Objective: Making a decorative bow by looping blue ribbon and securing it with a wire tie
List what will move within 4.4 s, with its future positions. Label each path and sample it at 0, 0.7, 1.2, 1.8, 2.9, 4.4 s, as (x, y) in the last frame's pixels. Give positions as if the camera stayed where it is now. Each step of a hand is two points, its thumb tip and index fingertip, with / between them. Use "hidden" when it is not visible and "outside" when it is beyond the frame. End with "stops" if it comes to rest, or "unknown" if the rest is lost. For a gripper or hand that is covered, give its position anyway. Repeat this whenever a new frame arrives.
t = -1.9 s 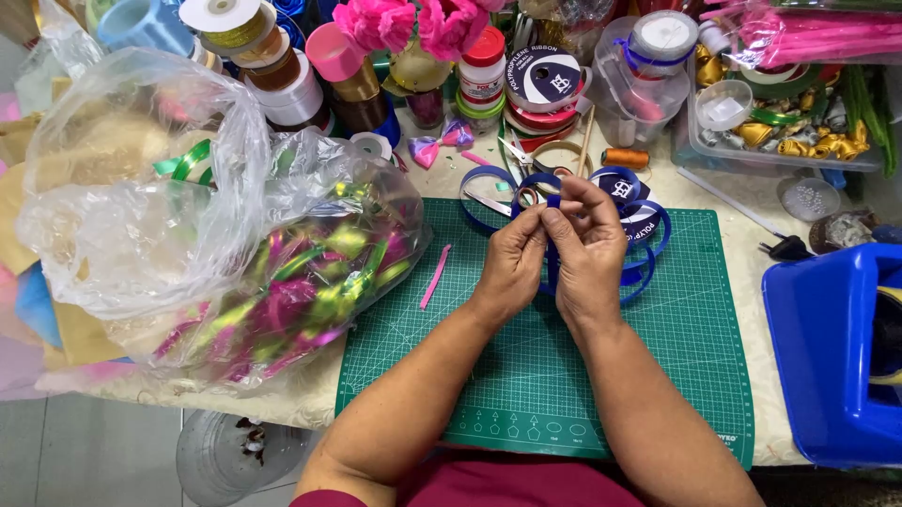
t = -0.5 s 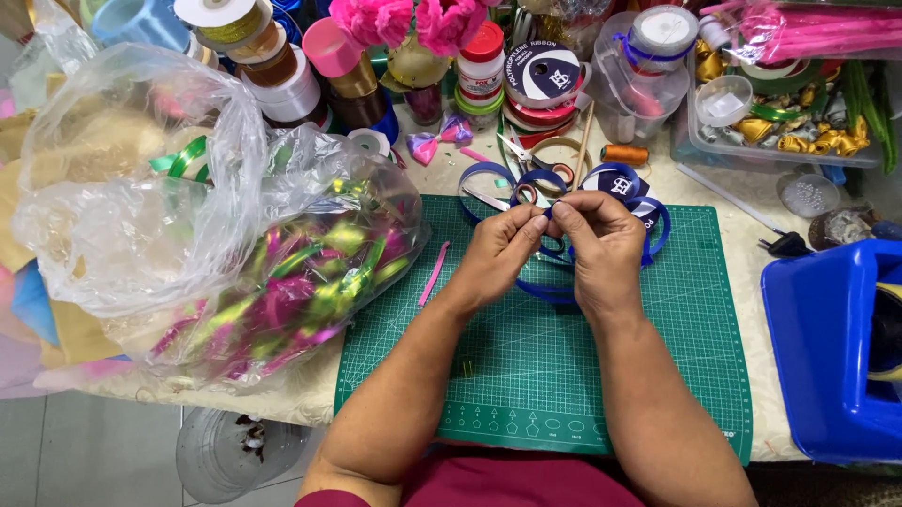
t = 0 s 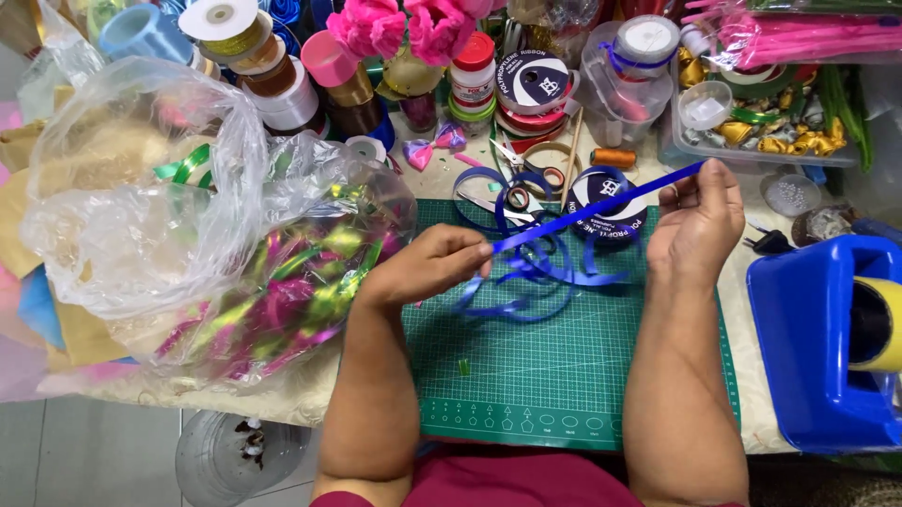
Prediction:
long blue ribbon strip: (578, 215) (400, 256) (394, 258) (503, 219) (491, 234) (519, 231)
left hand: (494, 250)/(484, 279) (126, 339)/(115, 388) (364, 235)/(317, 274) (480, 200)/(459, 237) (498, 181)/(491, 218) (510, 192)/(532, 259)
right hand: (710, 163)/(712, 167) (705, 159)/(709, 163) (638, 164)/(663, 134) (523, 214)/(517, 241) (506, 185)/(497, 143) (535, 194)/(525, 186)

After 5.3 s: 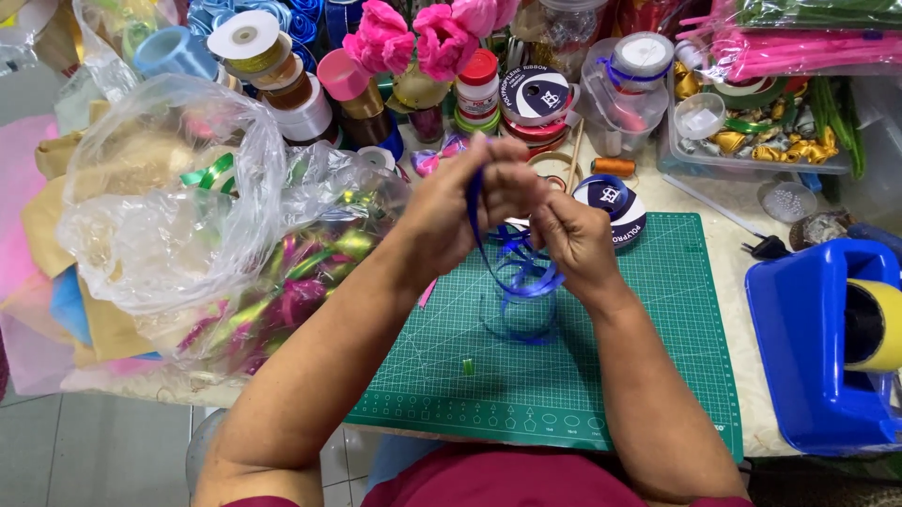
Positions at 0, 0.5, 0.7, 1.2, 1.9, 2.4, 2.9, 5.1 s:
long blue ribbon strip: (486, 246) (474, 225) (474, 225) (542, 241) (499, 247) (463, 198) (541, 220) (469, 216)
left hand: (478, 133)/(526, 145) (437, 108)/(482, 95) (451, 113)/(501, 95) (506, 221)/(521, 243) (495, 212)/(521, 240) (424, 150)/(465, 147) (494, 254)/(500, 280) (437, 147)/(462, 150)
right hand: (536, 204)/(525, 233) (527, 213)/(508, 210) (521, 220)/(504, 223) (638, 192)/(599, 210) (534, 221)/(515, 173) (499, 234)/(484, 232) (623, 178)/(597, 170) (643, 393)/(648, 420)

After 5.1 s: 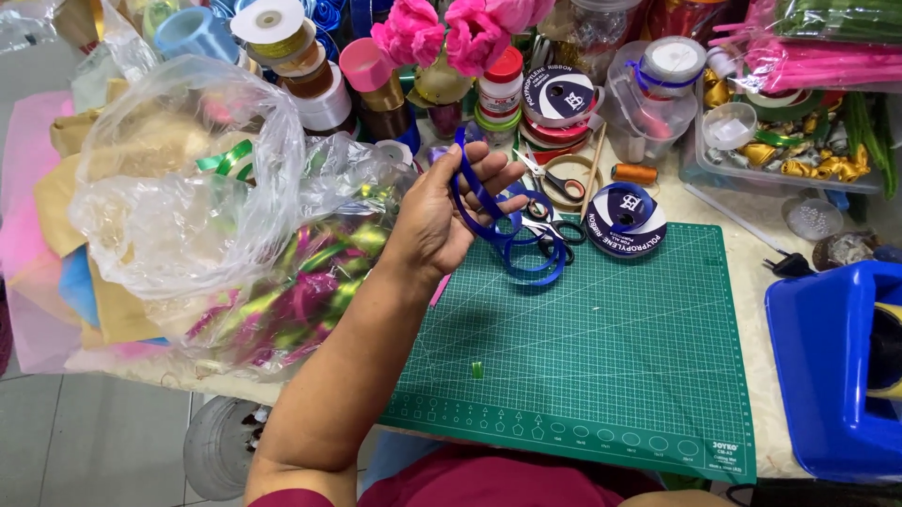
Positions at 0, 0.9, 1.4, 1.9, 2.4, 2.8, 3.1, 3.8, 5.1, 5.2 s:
long blue ribbon strip: (486, 218) (513, 213) (501, 214) (484, 199) (523, 261) (519, 266) (524, 257) (536, 251) (524, 225) (522, 221)
left hand: (458, 146)/(483, 150) (505, 169)/(533, 181) (494, 163)/(517, 173) (480, 163)/(475, 196) (522, 251)/(494, 289) (518, 258)/(480, 294) (476, 252)/(450, 288) (476, 267)/(451, 283) (528, 228)/(529, 231) (525, 226)/(528, 229)
right hand: (717, 441)/(737, 481) (516, 249)/(517, 252) (503, 255)/(505, 258) (567, 247)/(559, 241) (507, 269)/(499, 204) (536, 260)/(518, 273) (580, 256)/(568, 267) (611, 237)/(607, 247) (556, 253)/(562, 240) (562, 252)/(567, 245)

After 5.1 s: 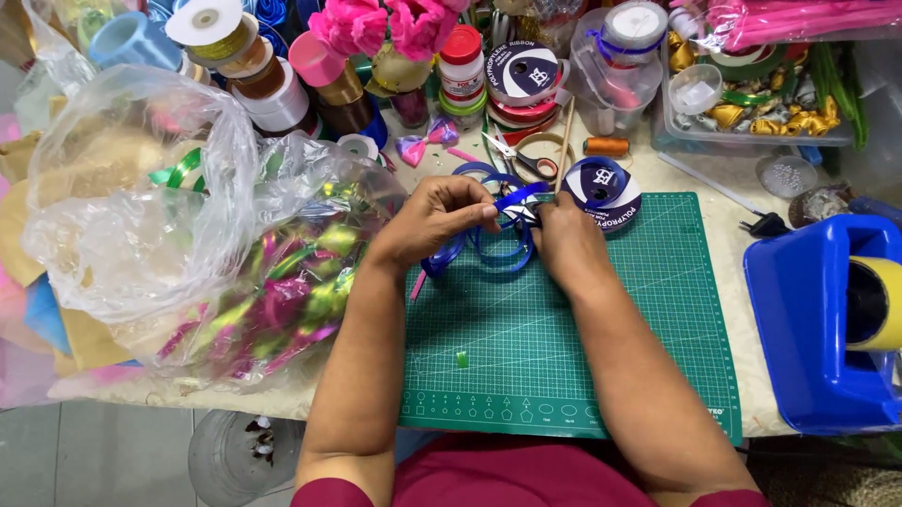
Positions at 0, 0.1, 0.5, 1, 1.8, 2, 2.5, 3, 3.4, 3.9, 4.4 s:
long blue ribbon strip: (496, 208) (494, 204) (471, 182) (470, 176) (500, 227) (515, 250) (556, 290) (559, 294) (559, 293) (450, 199) (365, 184)
black-handled scissors: (533, 214) (531, 215) (533, 228) (604, 157) (538, 310) (554, 334) (589, 369) (592, 371) (591, 369) (656, 245) (651, 251)
left hand: (500, 211)/(502, 214) (497, 210)/(501, 212) (476, 185)/(477, 189) (473, 177)/(471, 182) (496, 227)/(490, 235) (513, 254)/(504, 258) (554, 292)/(543, 298) (558, 296)/(548, 302) (555, 295)/(545, 300) (455, 165)/(455, 178) (332, 134)/(342, 150)
right hand: (538, 233)/(542, 219) (543, 231)/(547, 224) (564, 255)/(573, 248) (626, 176)/(634, 166) (540, 329)/(538, 333) (556, 356)/(555, 362) (591, 400)/(586, 408) (594, 404)/(591, 417) (590, 405)/(595, 419) (654, 262)/(674, 270) (560, 286)/(578, 277)

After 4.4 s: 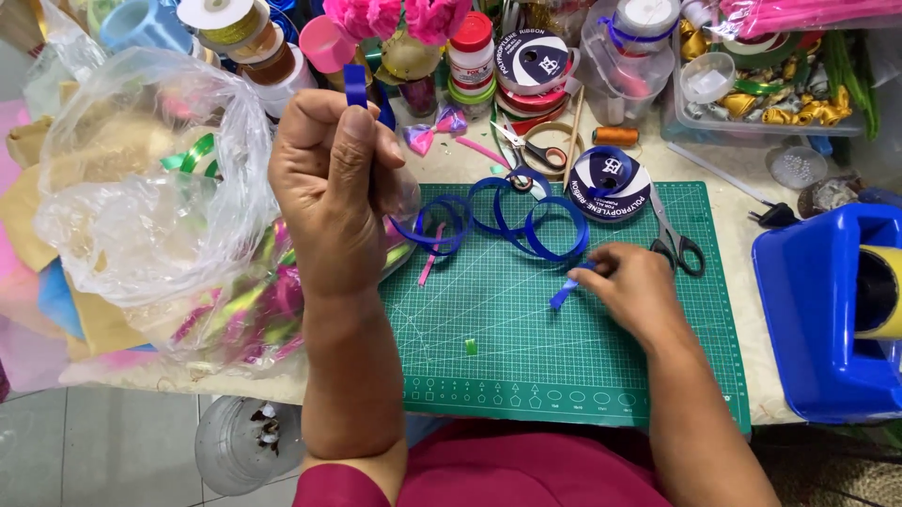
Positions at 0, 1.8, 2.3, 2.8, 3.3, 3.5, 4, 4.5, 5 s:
long blue ribbon strip: (388, 162) (811, 235) (517, 105) (522, 121) (494, 72) (540, 90) (528, 147) (489, 152) (460, 141)
coiled blue ribbon: (531, 218) (497, 203) (487, 186) (460, 143) stops
short blue ribbon offcut: (567, 289) (759, 184) stops
left hand: (357, 110)/(365, 128) (551, 225)/(544, 221) (547, 160)/(556, 87) (447, 64)/(461, 56) (386, 62)/(387, 40) (317, 45)/(338, 13) (518, 106)/(565, 171) (499, 86)/(552, 100) (393, 51)/(429, 5)
right hand: (569, 274)/(587, 265) outside/(871, 158) (555, 133)/(547, 134) (563, 86)/(597, 6) (600, 83)/(577, 56) (618, 69)/(588, 48) (564, 107)/(525, 95) (558, 89)/(524, 75) (544, 116)/(527, 101)

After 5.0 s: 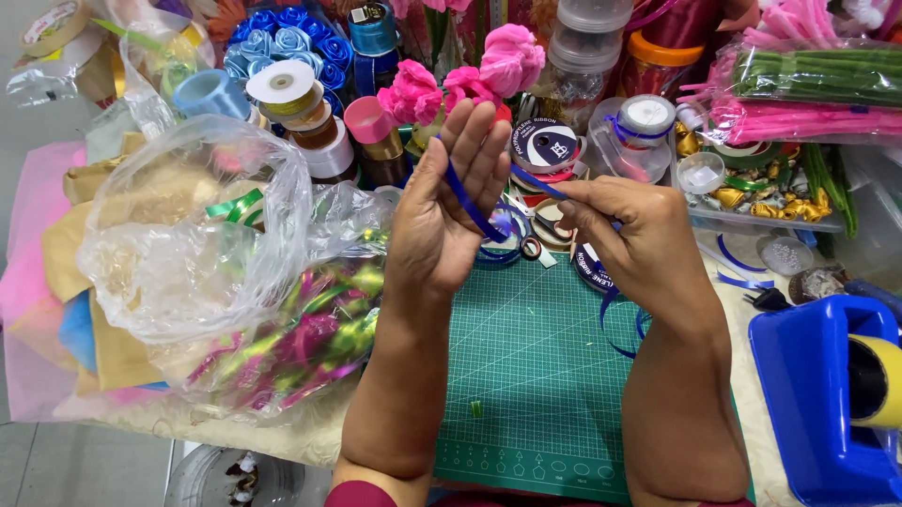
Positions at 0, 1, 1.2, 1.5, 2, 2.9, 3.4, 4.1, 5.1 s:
long blue ribbon strip: (486, 218) (621, 201) (604, 215) (513, 202) (554, 226) (483, 186) (489, 194) (523, 209) (595, 212)
left hand: (435, 141)/(469, 107) (542, 239)/(568, 259) (546, 256)/(569, 285) (502, 177)/(540, 198) (552, 197)/(592, 222) (462, 154)/(498, 148) (473, 153)/(511, 145) (520, 198)/(547, 225) (579, 234)/(629, 250)
right hand: (562, 204)/(547, 190) (761, 163)/(733, 125) (750, 133)/(746, 95) (764, 141)/(816, 88) (584, 177)/(560, 165) (498, 240)/(506, 240) (510, 272)/(521, 272) (567, 188)/(582, 123) (651, 153)/(630, 146)

